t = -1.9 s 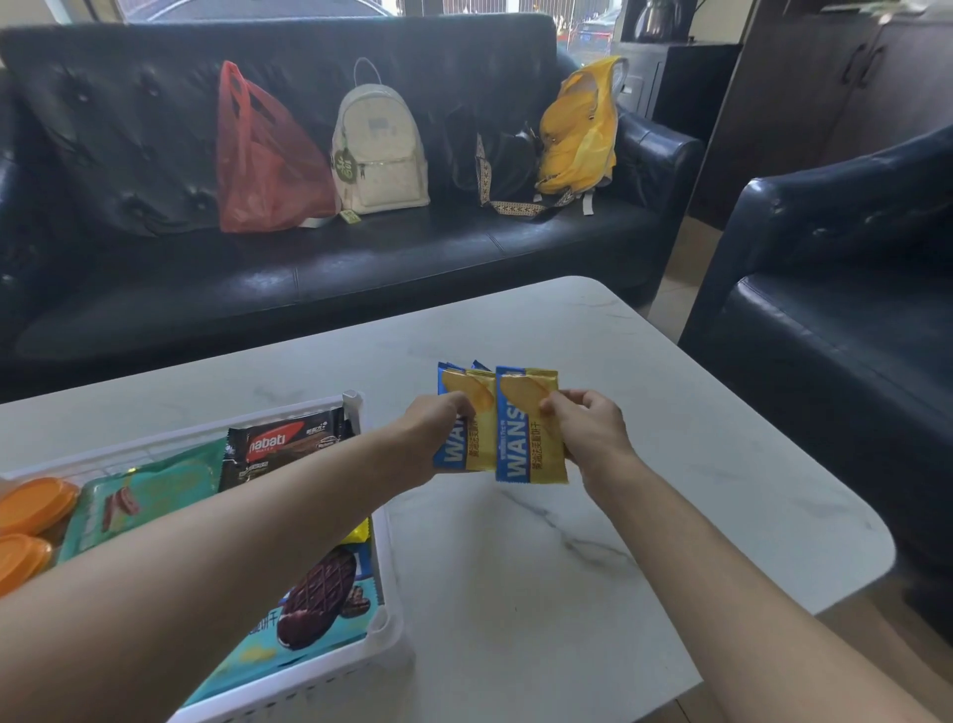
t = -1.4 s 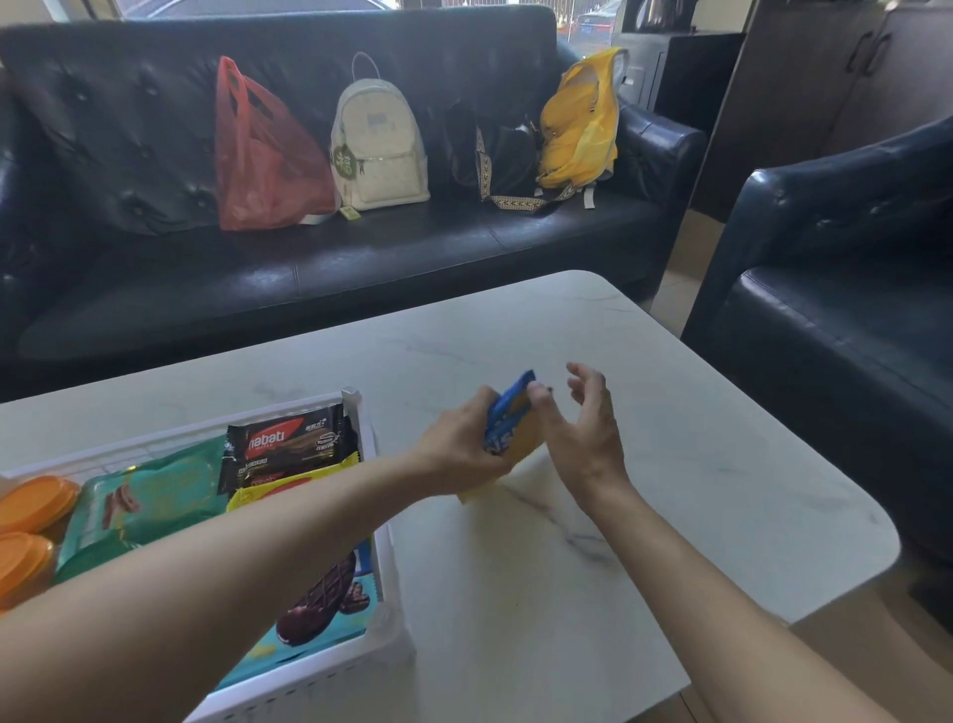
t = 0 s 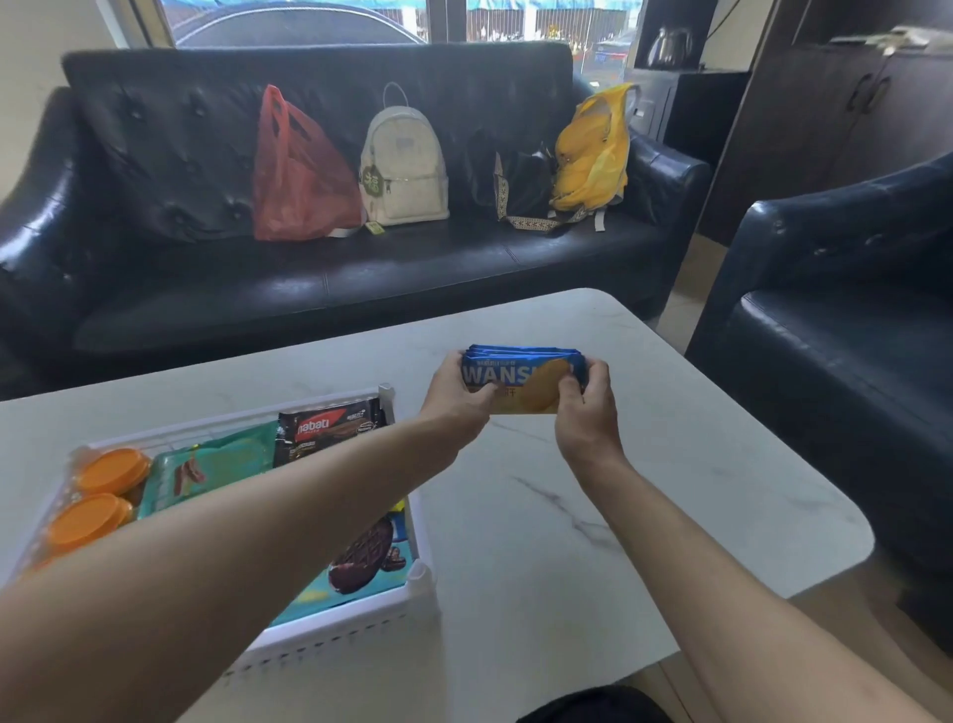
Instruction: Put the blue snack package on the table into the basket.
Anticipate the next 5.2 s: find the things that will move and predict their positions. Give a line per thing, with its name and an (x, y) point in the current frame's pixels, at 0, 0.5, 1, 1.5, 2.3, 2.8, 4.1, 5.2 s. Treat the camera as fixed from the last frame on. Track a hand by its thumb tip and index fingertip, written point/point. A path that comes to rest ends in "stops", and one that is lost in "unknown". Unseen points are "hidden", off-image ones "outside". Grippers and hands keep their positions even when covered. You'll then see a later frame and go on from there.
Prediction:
stack of blue and yellow biscuit packets: (523, 380) (429, 368) (267, 434) (149, 530) (125, 583) (124, 578) (175, 618) (145, 617)
left hand: (496, 379)/(482, 356) (403, 359)/(397, 352) (240, 435)/(225, 432) (121, 521)/(99, 494) (91, 584)/(91, 531) (95, 578)/(92, 529) (123, 609)/(135, 591) (185, 657)/(220, 582)
right hand: (569, 367)/(564, 355) (488, 340)/(482, 332) (328, 397)/(330, 379) (227, 489)/(227, 459) (191, 529)/(198, 505) (194, 533)/(196, 514) (213, 560)/(232, 562) (318, 611)/(311, 576)

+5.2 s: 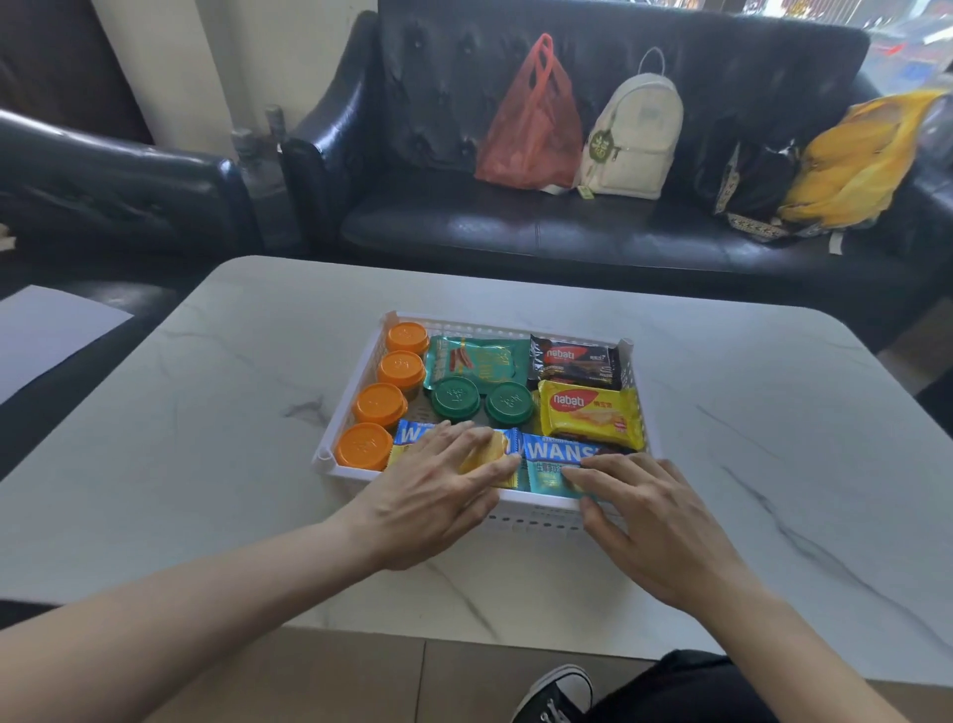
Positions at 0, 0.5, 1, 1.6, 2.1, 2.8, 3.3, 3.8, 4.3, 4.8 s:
left hand: (491, 488)/(507, 447) (445, 405)/(439, 362) (450, 415)/(423, 361) (446, 380)/(429, 343) (467, 419)/(473, 380) (356, 401)/(358, 382) (346, 401)/(362, 396) (375, 399)/(365, 366) (378, 399)/(372, 373) (377, 405)/(375, 376)
right hand: (588, 497)/(572, 471) (592, 479)/(584, 447) (586, 480)/(584, 449) (623, 451)/(618, 420) (505, 417)/(503, 391) (619, 410)/(628, 375) (594, 453)/(589, 436) (587, 442)/(578, 413) (583, 383)/(580, 369) (587, 400)/(594, 372)

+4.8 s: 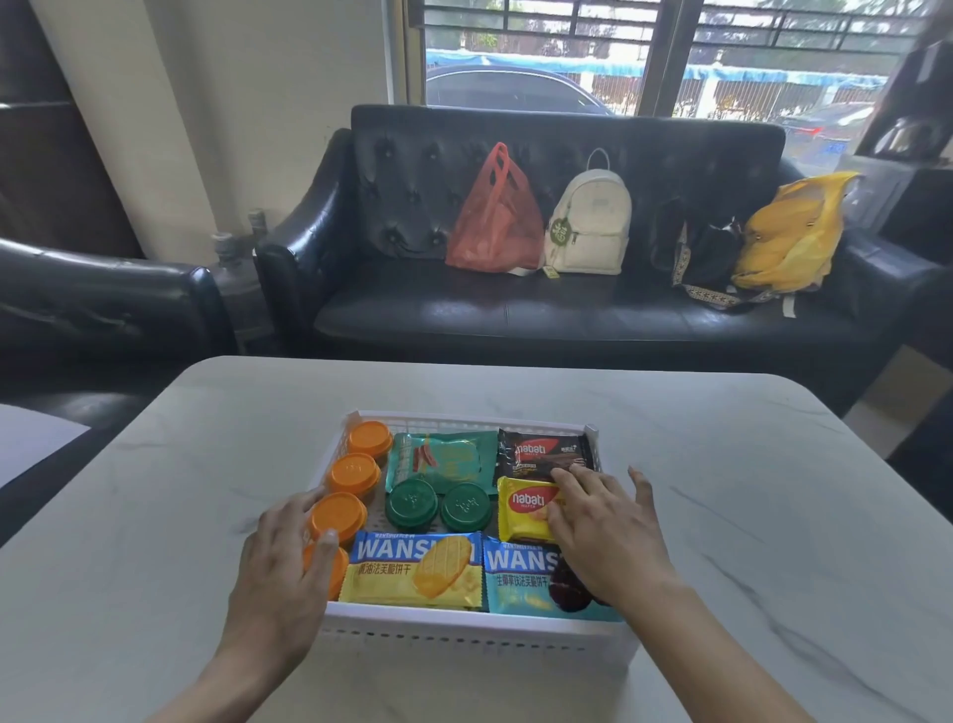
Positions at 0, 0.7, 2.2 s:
white plastic basket of snacks: (465, 523) (470, 520) (532, 476)
left hand: (327, 524)/(327, 490) (305, 509)/(326, 503) (388, 471)/(394, 462)
right hand: (551, 498)/(558, 464) (621, 521)/(617, 504) (666, 458)/(664, 453)

